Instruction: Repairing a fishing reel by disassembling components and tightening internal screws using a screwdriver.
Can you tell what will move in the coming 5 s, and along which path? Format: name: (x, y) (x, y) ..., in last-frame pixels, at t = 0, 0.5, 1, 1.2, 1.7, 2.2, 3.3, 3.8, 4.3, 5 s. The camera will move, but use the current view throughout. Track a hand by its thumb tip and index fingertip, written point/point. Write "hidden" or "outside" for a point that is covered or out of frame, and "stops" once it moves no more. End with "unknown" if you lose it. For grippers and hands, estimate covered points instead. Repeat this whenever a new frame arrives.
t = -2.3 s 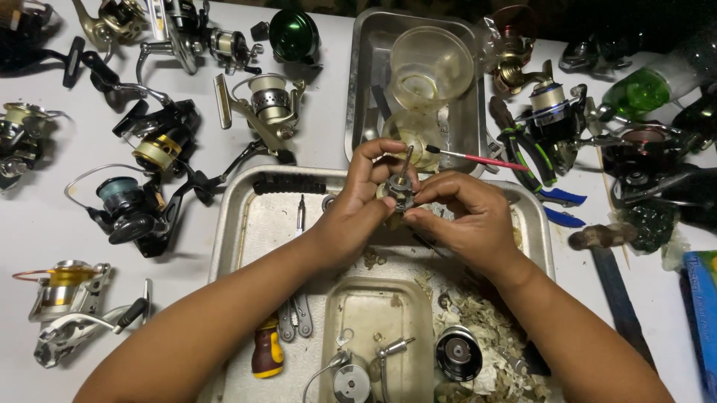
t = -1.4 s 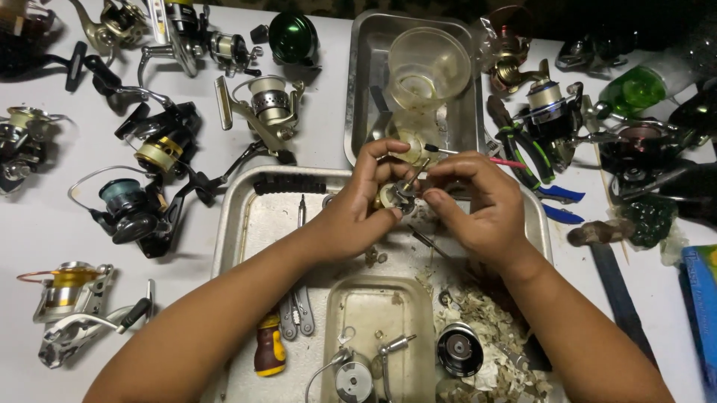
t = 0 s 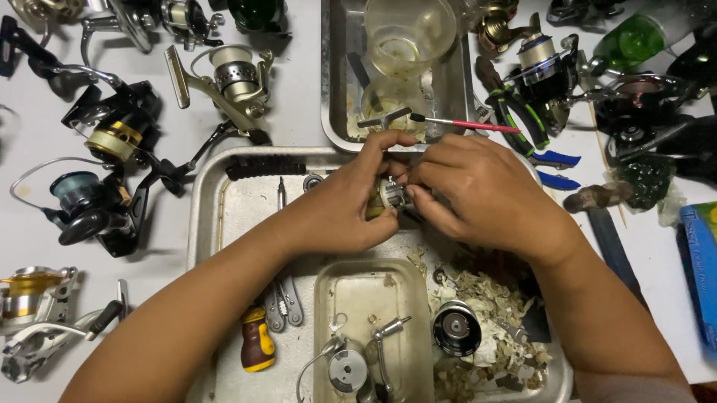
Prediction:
partly disassembled fishing reel body: (389, 196) (397, 196) (399, 195) (397, 198) (395, 202) (395, 203) (390, 189) (387, 177) stops
left hand: (395, 219)/(415, 146) (407, 224)/(423, 147) (408, 226)/(421, 140) (412, 235)/(426, 149) (416, 236)/(428, 153) (414, 238)/(428, 151) (409, 222)/(414, 136) (391, 190)/(403, 118) (390, 193)/(405, 120) (395, 180)/(404, 120)
right hand: (413, 189)/(416, 182) (414, 178)/(421, 173) (418, 180)/(416, 169) (422, 185)/(418, 175) (417, 197)/(419, 183) (420, 199)/(417, 185) (430, 176)/(425, 162) (410, 186)/(410, 166) (405, 176)/(410, 165) (404, 182)/(412, 167)

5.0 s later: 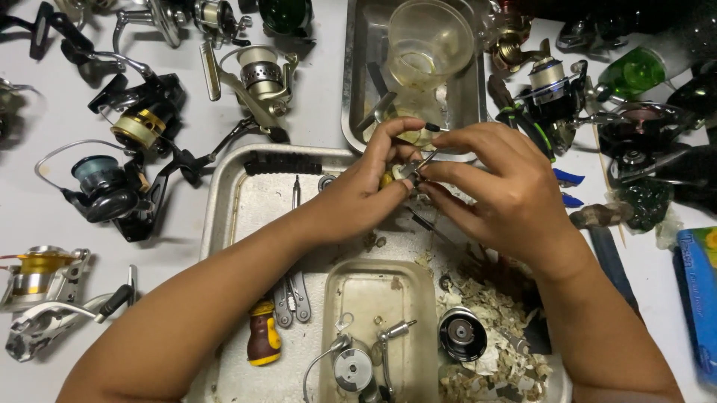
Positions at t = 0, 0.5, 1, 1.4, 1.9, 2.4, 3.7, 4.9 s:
partly disassembled fishing reel body: (403, 175) (403, 174) (404, 177) (403, 175) (398, 166) (398, 161) (387, 160) (385, 188)
left hand: (413, 181)/(424, 125) (409, 184)/(425, 125) (407, 189)/(429, 132) (409, 183)/(426, 127) (409, 170)/(414, 121) (402, 166)/(409, 114) (393, 185)/(399, 104) (378, 210)/(373, 113)
right hand: (422, 183)/(431, 169) (421, 188)/(427, 170) (422, 186)/(426, 175) (423, 182)/(429, 170) (444, 166)/(458, 141) (508, 156)/(533, 134) (459, 218)/(470, 196) (378, 219)/(375, 173)

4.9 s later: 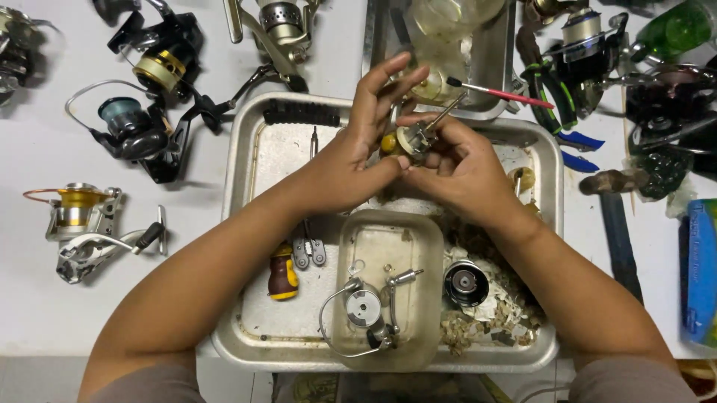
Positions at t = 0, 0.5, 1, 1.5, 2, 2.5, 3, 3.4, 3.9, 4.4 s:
partly disassembled fishing reel body: (411, 139) (422, 114) (368, 121) (364, 126) (362, 123) (374, 139) (374, 145) (378, 150) stops
left hand: (403, 160)/(407, 59) (428, 140)/(431, 78) (359, 123)/(384, 87) (356, 130)/(379, 93) (353, 126)/(380, 95) (361, 149)/(394, 116) (367, 159)/(399, 127) (375, 173)/(402, 135) (376, 182)/(404, 137) (383, 181)/(409, 137)
right hand: (401, 170)/(400, 124) (418, 145)/(423, 99) (460, 192)/(469, 157) (389, 294)/(386, 276) (390, 287)/(388, 284) (410, 148)/(423, 145) (392, 164)/(395, 164) (394, 167)/(398, 148) (396, 166)/(399, 153) (401, 168)/(403, 169)

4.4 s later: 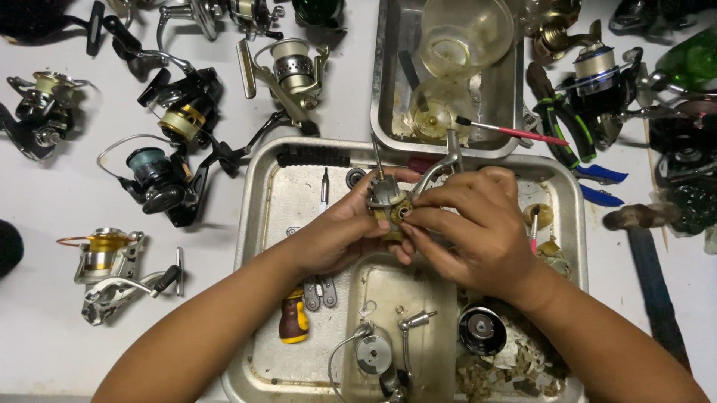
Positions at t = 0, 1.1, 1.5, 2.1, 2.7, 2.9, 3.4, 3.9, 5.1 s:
left hand: (390, 229)/(417, 183) (391, 218)/(411, 168) (396, 227)/(413, 175) (387, 215)/(403, 165) (385, 215)/(400, 168) (390, 216)/(405, 166) (386, 213)/(401, 166) (397, 222)/(413, 173) (391, 218)/(413, 174)
right hand: (407, 220)/(409, 221) (403, 216)/(411, 219) (406, 215)/(413, 205) (404, 210)/(414, 200) (403, 212)/(419, 207) (404, 212)/(420, 206) (407, 211)/(412, 199) (406, 214)/(418, 208) (409, 217)/(409, 204)

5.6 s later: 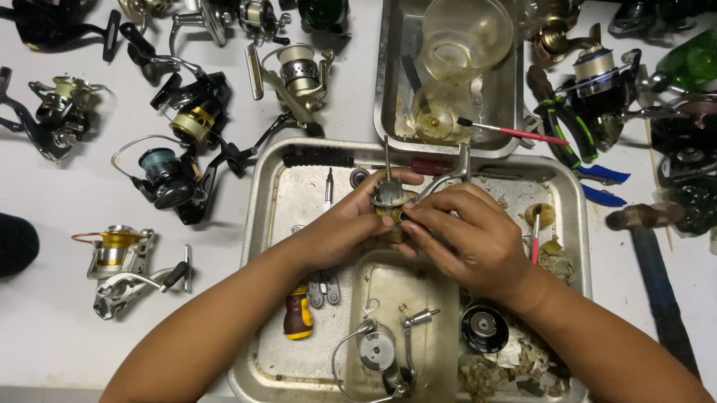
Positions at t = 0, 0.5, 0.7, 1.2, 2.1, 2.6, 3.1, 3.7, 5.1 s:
partly disassembled fishing reel body: (391, 204) (391, 207) (392, 207) (382, 195) (372, 178) (374, 183) (376, 185) (385, 194) (387, 202)
left hand: (395, 222)/(421, 178) (392, 223)/(423, 184) (391, 226)/(422, 186) (391, 204)/(409, 171) (379, 186)/(393, 151) (380, 190)/(397, 157) (384, 193)/(399, 159) (391, 204)/(409, 165) (397, 207)/(416, 177)
right hand: (407, 221)/(406, 213) (411, 223)/(411, 212) (410, 223)/(410, 214) (438, 221)/(443, 215) (381, 280)/(378, 285) (403, 289)/(399, 293) (407, 276)/(395, 266) (412, 205)/(403, 197) (409, 216)/(409, 205)

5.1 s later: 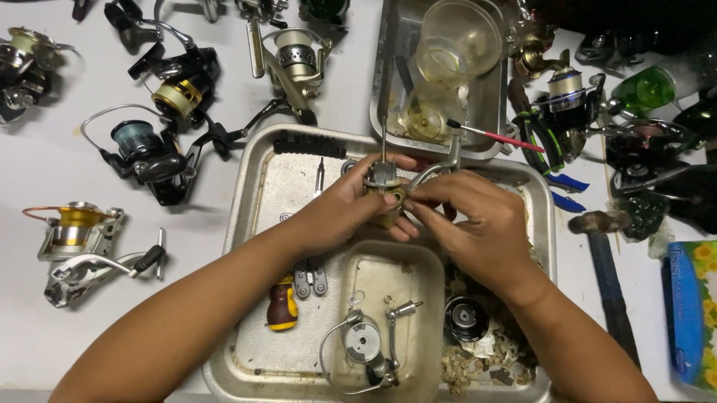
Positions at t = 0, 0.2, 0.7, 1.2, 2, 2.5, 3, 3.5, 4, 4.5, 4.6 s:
partly disassembled fishing reel body: (388, 191) (385, 190) (386, 188) (370, 169) (366, 166) (367, 167) (373, 173) stops
long screwdriver with clear and red handle: (475, 254) (475, 254) (475, 254) (475, 254) (470, 246) (562, 269) (693, 244) (677, 177) (556, 160) (525, 163) (521, 165)
left hand: (398, 197)/(415, 170) (396, 197)/(414, 168) (393, 194)/(411, 169) (374, 176)/(391, 148) (368, 173)/(386, 145) (368, 171)/(388, 146) (372, 179)/(393, 152) (373, 178)/(394, 153) (376, 177)/(396, 157) stops
right hand: (410, 206)/(411, 195) (410, 207)/(409, 195) (415, 211)/(420, 194) (419, 263)/(415, 253) (472, 251)/(471, 236) (565, 262)/(547, 254) (638, 224)/(613, 222) (594, 170)/(591, 159) (494, 167)/(505, 160) (475, 172)/(486, 162) (473, 173)/(482, 163)

